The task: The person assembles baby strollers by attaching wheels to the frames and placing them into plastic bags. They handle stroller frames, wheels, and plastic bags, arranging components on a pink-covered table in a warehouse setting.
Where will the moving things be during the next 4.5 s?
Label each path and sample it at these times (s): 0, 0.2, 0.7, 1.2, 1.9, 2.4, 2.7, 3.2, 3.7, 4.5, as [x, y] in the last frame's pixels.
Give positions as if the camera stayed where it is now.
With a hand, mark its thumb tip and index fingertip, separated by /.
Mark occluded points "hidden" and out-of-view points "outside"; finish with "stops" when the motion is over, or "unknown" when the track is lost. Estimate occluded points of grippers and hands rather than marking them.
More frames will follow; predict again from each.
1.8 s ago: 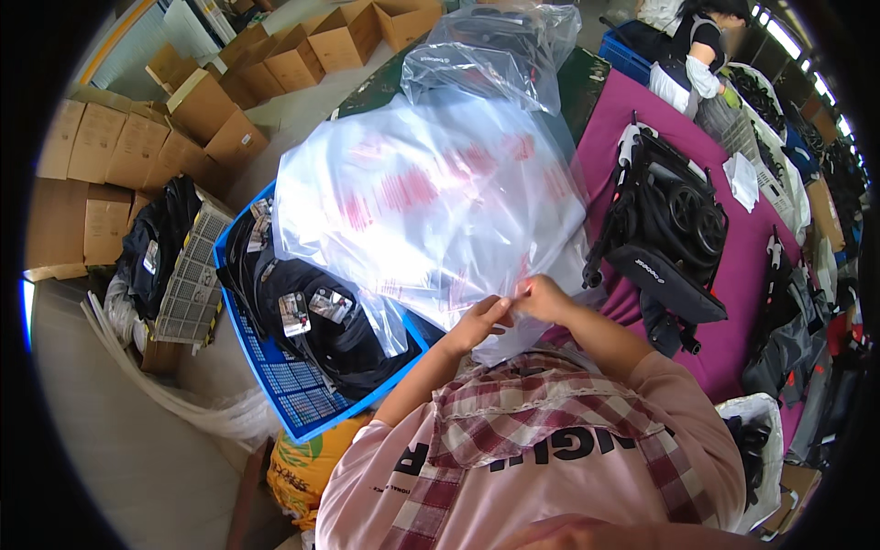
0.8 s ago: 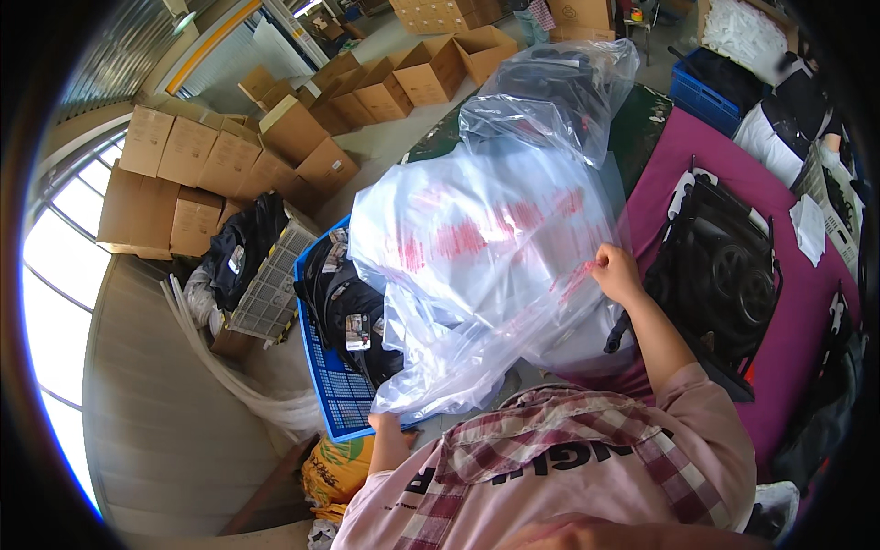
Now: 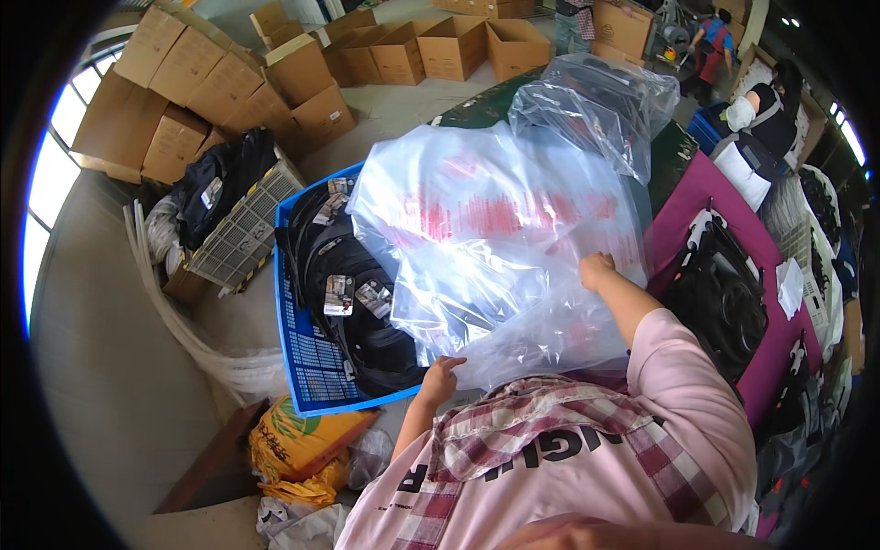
clear plastic bag with red print: [516, 309] [467, 298] [369, 224] [529, 246] [578, 280] [580, 271] [575, 273] [560, 283] [582, 294] [586, 304]
left hand: [451, 375]/[463, 361] [388, 354]/[386, 330] [386, 325]/[381, 316] [542, 270]/[557, 218] [544, 276]/[551, 225] [531, 194]/[532, 185] [521, 209]/[527, 187] [495, 235]/[502, 211] [540, 231]/[550, 214] [551, 252]/[560, 235]
right hand: [583, 279]/[588, 272] [527, 246]/[526, 236] [563, 255]/[554, 243] [522, 325]/[524, 293] [562, 391]/[542, 368] [584, 371]/[588, 367] [580, 367]/[586, 361] [573, 368]/[577, 364] [584, 376]/[590, 374] [581, 386]/[585, 383]

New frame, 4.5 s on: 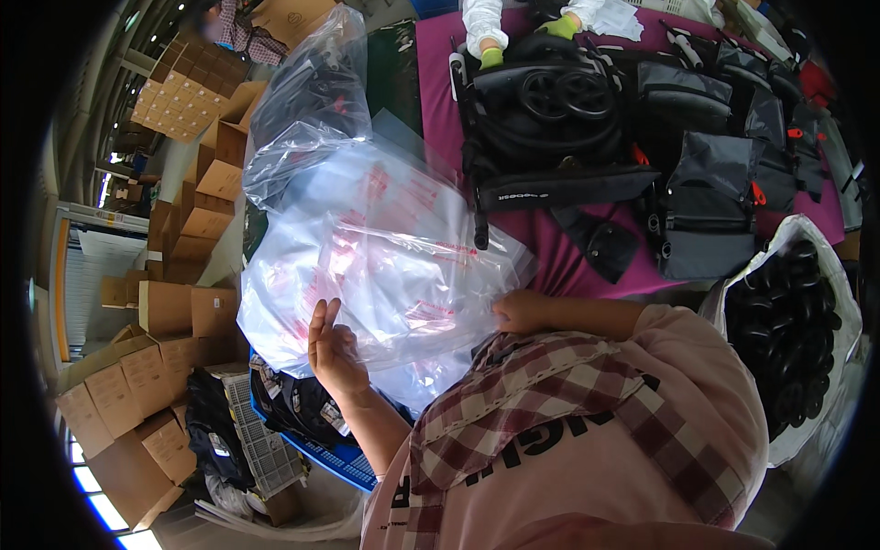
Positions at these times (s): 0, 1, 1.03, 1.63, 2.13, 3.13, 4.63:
clear plastic bag with red print: [413, 296] [419, 293] [417, 294] [395, 296] [394, 297] [395, 299] [388, 308]
left hand: [324, 327]/[322, 301] [333, 306]/[333, 281] [332, 309]/[332, 283] [320, 341]/[315, 318] [321, 337]/[317, 314] [322, 339]/[317, 316] [321, 355]/[313, 337]

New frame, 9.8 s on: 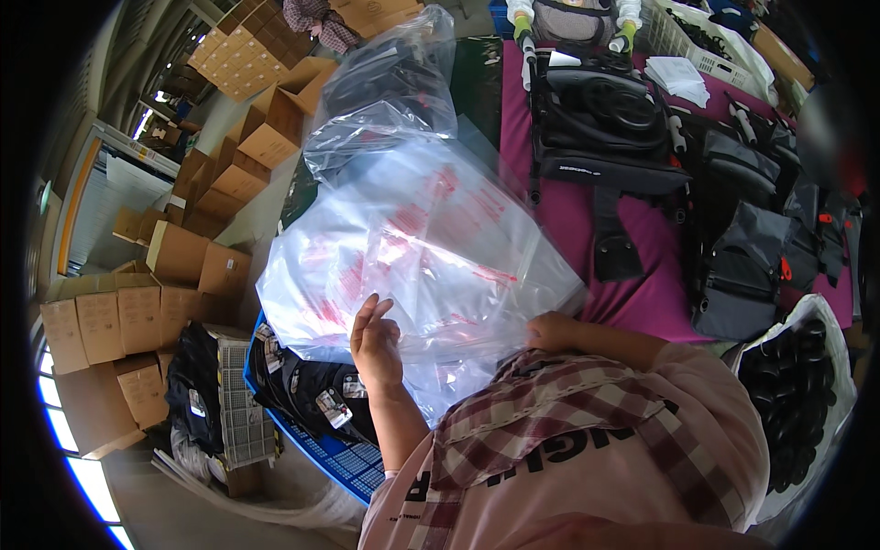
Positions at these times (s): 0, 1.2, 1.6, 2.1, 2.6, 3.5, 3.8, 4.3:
clear plastic bag with red print: [451, 300] [451, 300] [451, 302] [456, 297] [454, 300] [541, 197] [583, 151] [562, 135]
left hand: [376, 316]/[375, 298] [379, 316]/[380, 297] [379, 317]/[381, 298] [379, 318]/[379, 297] [379, 315]/[377, 294] [475, 87]/[460, 73] [529, 49]/[513, 40] [516, 43]/[498, 37]
right hand: [528, 345]/[537, 338] [530, 345]/[538, 338] [529, 346]/[538, 339] [530, 347]/[538, 341] [530, 347]/[537, 341] [616, 261]/[618, 256] [653, 182]/[652, 180] [637, 126]/[636, 135]

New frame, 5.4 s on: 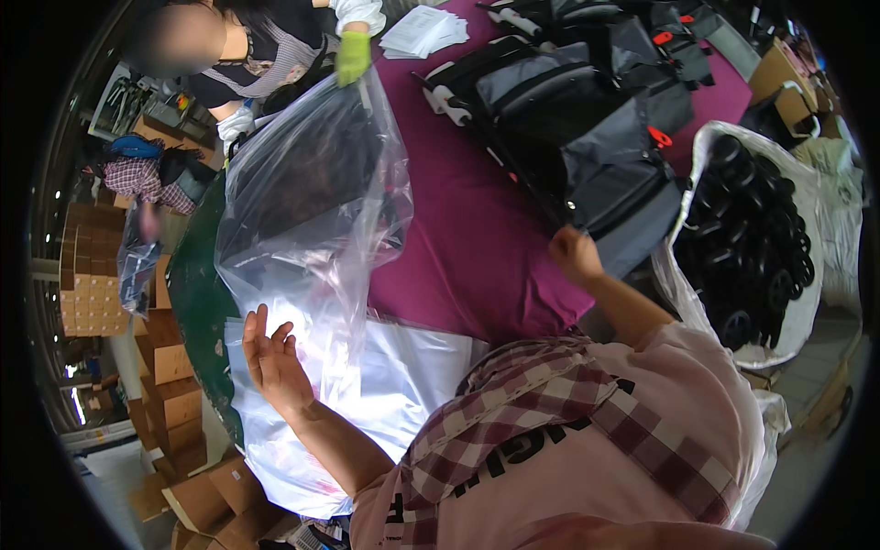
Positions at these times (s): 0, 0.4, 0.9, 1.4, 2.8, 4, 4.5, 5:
folded stroller with gray fabric: [577, 151] [557, 187] [511, 219] [494, 254] stops
black stroller canopy with tag: hidden hidden hidden hidden [455, 485] outside outside [423, 366]
black stroller canopy with tag: hidden hidden hidden hidden [428, 499] outside [254, 488] [492, 269]
left hand: [264, 341]/[254, 316] [286, 413]/[277, 391] [319, 437]/[306, 416] [420, 483]/[406, 480] [457, 494]/[465, 503] outside [416, 535]/outside [539, 379]/[522, 368]
right hand: [552, 248]/[557, 246] [537, 265]/[552, 284] [518, 315]/[530, 308] [446, 418]/[448, 411] [371, 450]/[339, 452] [380, 463]/[356, 456] outside/[334, 515] [616, 340]/[602, 298]

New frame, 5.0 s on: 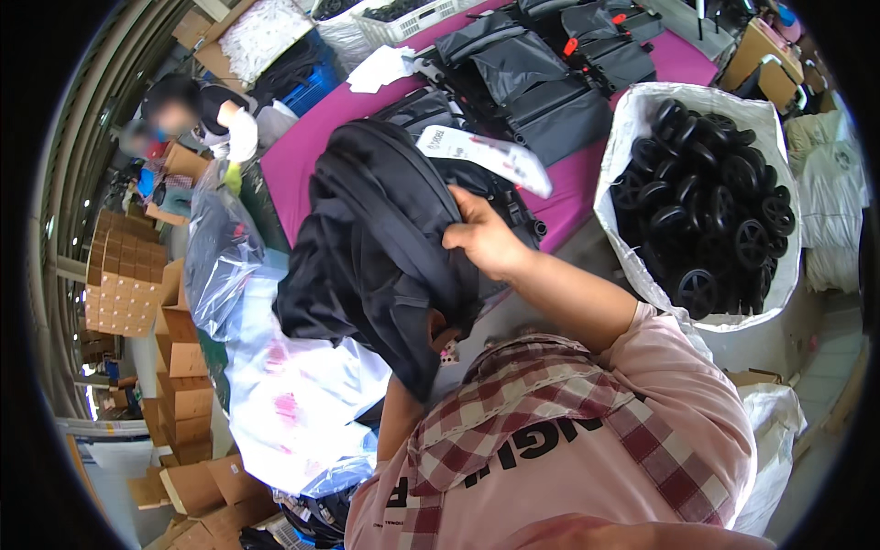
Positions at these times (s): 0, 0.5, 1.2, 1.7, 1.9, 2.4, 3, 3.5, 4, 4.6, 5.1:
folded stroller with gray fabric: [433, 124] [433, 124] [433, 124] [433, 124] [433, 124] [433, 124] [433, 124] [433, 124] [433, 124] [383, 141] [394, 182]
black stroller canopy with tag: [344, 302] [364, 288] [392, 296] [191, 287] [240, 290] [370, 235] [397, 229] [446, 221] [423, 202] [428, 188] [428, 188]
black stroller canopy with tag: [392, 220] [396, 208] [454, 89] [539, 96] [534, 89] stops
left hand: [453, 329]/[438, 319] [420, 315]/[404, 294] [390, 330]/[381, 320] [231, 335]/[210, 337] [270, 313]/[249, 302] [343, 273]/[343, 254] [280, 267]/[275, 254] [385, 227]/[375, 215] [377, 213]/[369, 201] [375, 251]/[366, 258] [362, 281]/[358, 287]
right hand: [448, 239]/[424, 201] [427, 180]/[397, 154] [569, 50]/[551, 41] [585, 90]/[584, 82] [501, 89]/[486, 90] [508, 164]/[480, 170] [484, 135]/[482, 103] [496, 190]/[507, 167] [462, 169]/[453, 157] [554, 205]/[563, 206] [519, 230]/[517, 238]

